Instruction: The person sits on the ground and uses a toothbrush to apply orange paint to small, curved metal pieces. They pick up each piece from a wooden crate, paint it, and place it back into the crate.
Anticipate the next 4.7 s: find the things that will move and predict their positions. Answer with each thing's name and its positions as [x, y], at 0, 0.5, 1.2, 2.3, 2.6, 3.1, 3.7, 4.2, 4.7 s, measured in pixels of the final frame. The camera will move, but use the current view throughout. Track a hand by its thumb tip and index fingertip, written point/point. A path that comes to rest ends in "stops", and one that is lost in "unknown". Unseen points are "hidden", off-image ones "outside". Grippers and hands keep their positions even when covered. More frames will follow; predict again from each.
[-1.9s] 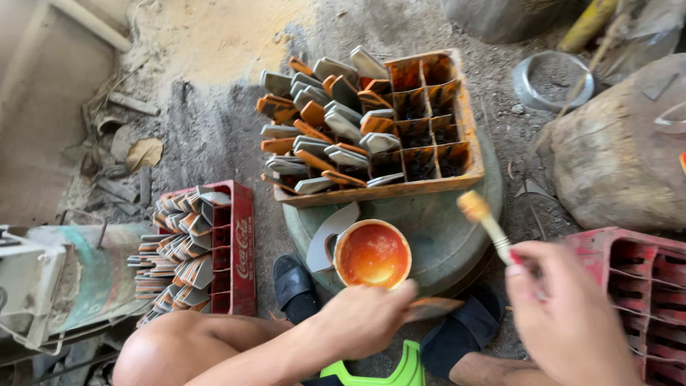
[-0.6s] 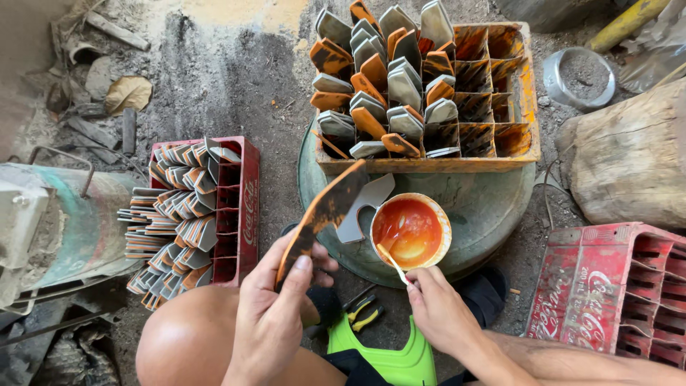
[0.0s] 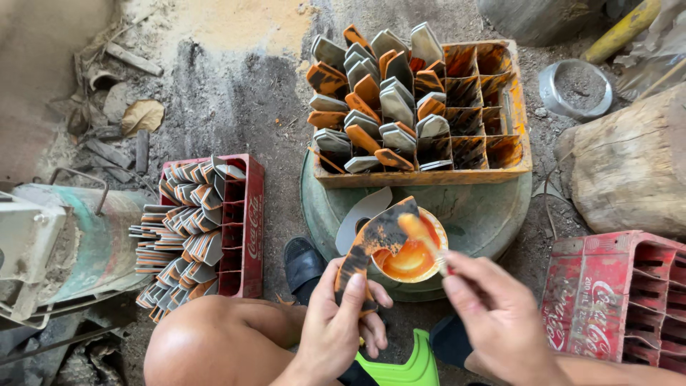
red and white toothbrush: [437, 255] [401, 272] [398, 271] [459, 242] [445, 247] [420, 256] [412, 268] [403, 269] [426, 239]
orange and black mottled curved piece: [370, 238] [383, 237] [380, 239] [375, 238] [373, 243] [374, 249] [379, 259] [369, 250] [365, 245]
left hand: [356, 275]/[365, 267] [368, 278]/[376, 263] [368, 284]/[372, 268] [352, 283]/[358, 279] [332, 286]/[358, 277] [311, 289]/[362, 278] [309, 301]/[370, 283] [304, 283]/[355, 277] [306, 280]/[343, 282]
right hand: [447, 289]/[441, 261] [425, 300]/[413, 263] [420, 292]/[413, 257] [476, 277]/[468, 246] [462, 281]/[454, 252] [440, 286]/[425, 257] [434, 300]/[419, 271] [419, 301]/[408, 266] [435, 266]/[436, 233]

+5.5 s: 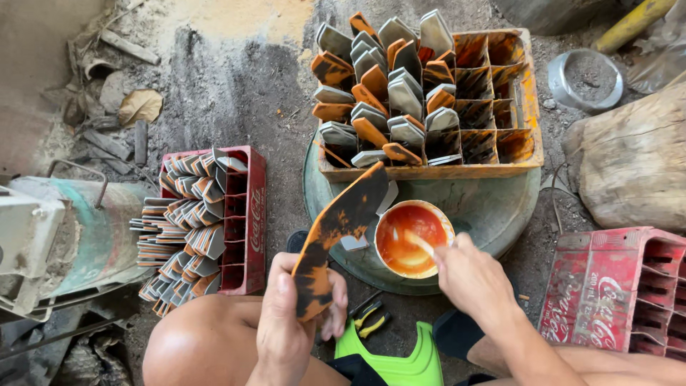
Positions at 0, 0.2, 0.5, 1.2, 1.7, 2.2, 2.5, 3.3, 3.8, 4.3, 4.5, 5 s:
red and white toothbrush: [427, 249] [419, 257] [406, 276] [475, 278] [437, 305] [482, 246] [456, 265] [433, 287] [449, 270] [410, 308] [434, 278] [469, 319]
orange and black mottled curved piece: [330, 231] [346, 226] [336, 209] [390, 260] [405, 272] [418, 280] [414, 277] [399, 272] [392, 265] [395, 259] [393, 261] [417, 292]
left hand: [276, 279]/[315, 274] [314, 292]/[343, 267] [327, 281]/[338, 252] [387, 310]/[359, 286] [391, 322]/[373, 297] [393, 335]/[379, 305] [393, 327]/[379, 297] [387, 319]/[368, 298] [391, 316]/[349, 250] [385, 304]/[349, 243] [385, 306]/[353, 244] [393, 333]/[381, 255]
right hand: [436, 262]/[436, 261] [428, 262]/[432, 262] [414, 290]/[415, 278] [494, 296]/[484, 276] [462, 327]/[444, 298] [502, 275]/[500, 254] [472, 293]/[468, 269] [452, 307]/[442, 281] [477, 301]/[468, 274] [447, 327]/[430, 299] [461, 311]/[449, 286] [466, 345]/[462, 320]

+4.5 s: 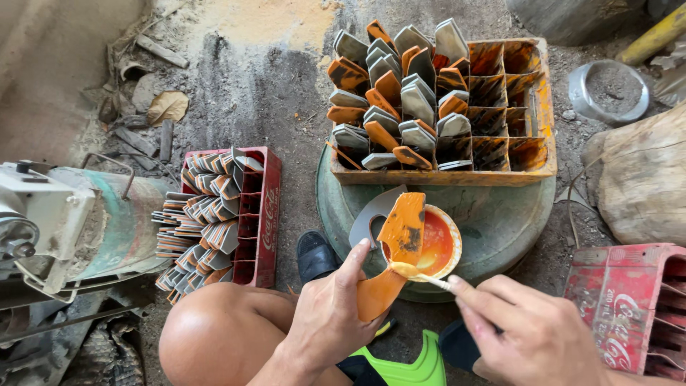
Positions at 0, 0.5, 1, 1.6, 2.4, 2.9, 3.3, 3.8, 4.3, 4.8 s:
red and white toothbrush: [437, 282] [469, 325] [491, 285] [457, 250] [413, 281] [413, 288] [466, 275] [455, 252] [465, 252] [443, 263]
orange and black mottled curved piece: [398, 263] [420, 295] [427, 265] [382, 258] [345, 248] [335, 247] [377, 276] [394, 293] [396, 288] [389, 288]
left hand: [387, 307]/[359, 242] [394, 334]/[386, 256] [428, 357]/[396, 253] [395, 310]/[387, 264] [366, 290]/[361, 248] [353, 281]/[351, 242] [372, 314]/[400, 278] [378, 343]/[415, 318] [382, 341]/[416, 315] [383, 345]/[413, 311]
right hand: [462, 317]/[451, 291] [465, 350]/[463, 326] [440, 311]/[465, 314] [451, 259]/[470, 248] [425, 300]/[419, 274] [422, 298]/[413, 295] [482, 299]/[470, 279] [469, 277]/[472, 255] [471, 281]/[474, 257] [459, 287]/[459, 263]

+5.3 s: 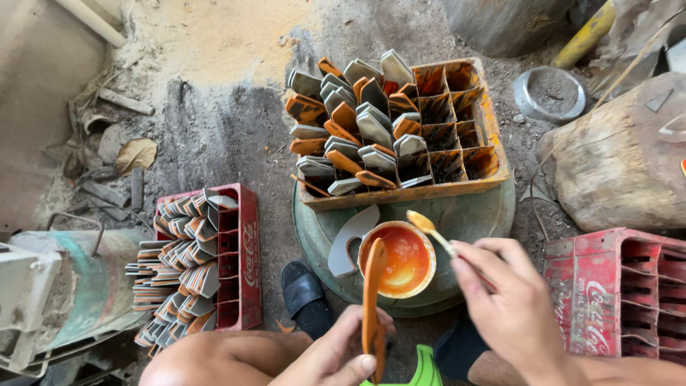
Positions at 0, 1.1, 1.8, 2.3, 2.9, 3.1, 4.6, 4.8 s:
red and white toothbrush: [446, 244] [412, 303] [426, 276] [430, 266] [431, 257] [409, 294] [593, 244] [650, 257]
orange and black mottled curved piece: [371, 300] [378, 284] [376, 299] [381, 293] [366, 284] [370, 281] [378, 243] [382, 166]
left hand: [381, 365]/[389, 318] [333, 332]/[352, 284] [334, 336]/[358, 292] [337, 327]/[358, 287] [342, 324]/[348, 280] [347, 324]/[352, 283] [338, 283]/[326, 233] [342, 179]/[329, 147]
right hand: [455, 266]/[456, 244] [434, 306]/[428, 288] [446, 290]/[442, 272] [445, 287]/[440, 267] [447, 279]/[446, 265] [434, 301]/[429, 282] [557, 272]/[552, 225] [585, 282]/[601, 228]

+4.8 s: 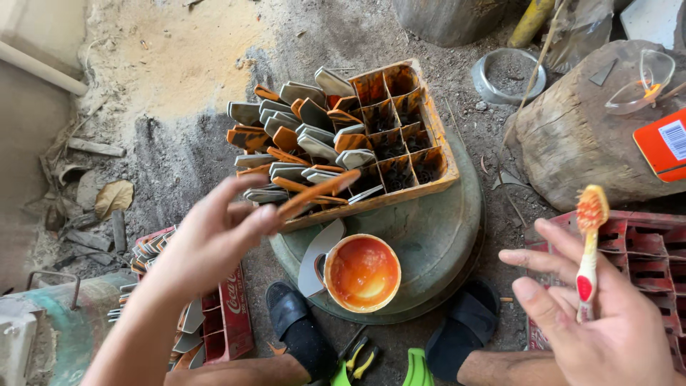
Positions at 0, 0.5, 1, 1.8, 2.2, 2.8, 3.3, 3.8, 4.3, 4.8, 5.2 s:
red and white toothbrush: [588, 257] [577, 269] [556, 283] [545, 274] [544, 272] [533, 279] [523, 280] [528, 283] [523, 281] [516, 277] [517, 276]
orange and black mottled curved piece: [314, 194] [360, 168] [363, 173] hidden hidden [365, 177] stops
left hand: [269, 216]/[263, 182] [353, 160]/[322, 149] [364, 156]/[320, 148] [362, 159]/[358, 168] [365, 166]/[358, 170] [323, 174]/[328, 160] [334, 175]/[332, 167] [337, 170]/[365, 146] [330, 185]/[355, 170] [336, 182]/[360, 170] [366, 183]/[357, 161]
right hand: [527, 290]/[542, 230] [515, 303]/[545, 234] [504, 314]/[518, 258] [506, 307]/[525, 237] [506, 306]/[523, 241] [497, 313]/[509, 257] [489, 311]/[501, 260] [497, 313]/[507, 253] [491, 315]/[500, 259] [484, 313]/[491, 258] [485, 313]/[494, 259]

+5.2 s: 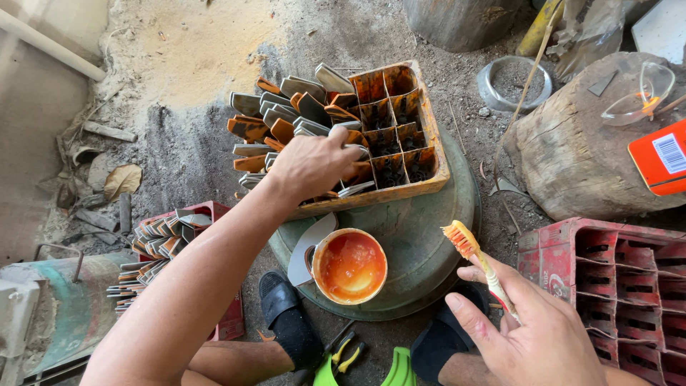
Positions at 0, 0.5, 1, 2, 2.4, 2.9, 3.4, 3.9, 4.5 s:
red and white toothbrush: [490, 276] [487, 277] [492, 278] [459, 257] [413, 251] [412, 244] [391, 263] [501, 221] [386, 264]
small stack of grey curved pieces: [305, 242] [305, 242] [305, 242] [315, 237] [309, 279] [324, 293] [331, 297] [327, 290] [349, 291]
plain orange curved piece: hidden hidden hidden hidden hidden [302, 287] [336, 303] [435, 252] [384, 233]
left hand: [356, 177]/[348, 156] [352, 162]/[348, 152] [330, 138]/[311, 134] [308, 251]/[294, 246] [303, 296]/[288, 306] [311, 316]/[312, 304] [315, 310]/[322, 308] [303, 297]/[322, 296] [332, 319]/[336, 308]
right hand: [454, 309]/[470, 258] [457, 308]/[471, 250] [459, 310]/[473, 262] [429, 291]/[442, 244] [382, 280]/[395, 254] [378, 268]/[379, 258] [377, 277]/[374, 284] [462, 240]/[472, 229] [368, 295]/[378, 244]

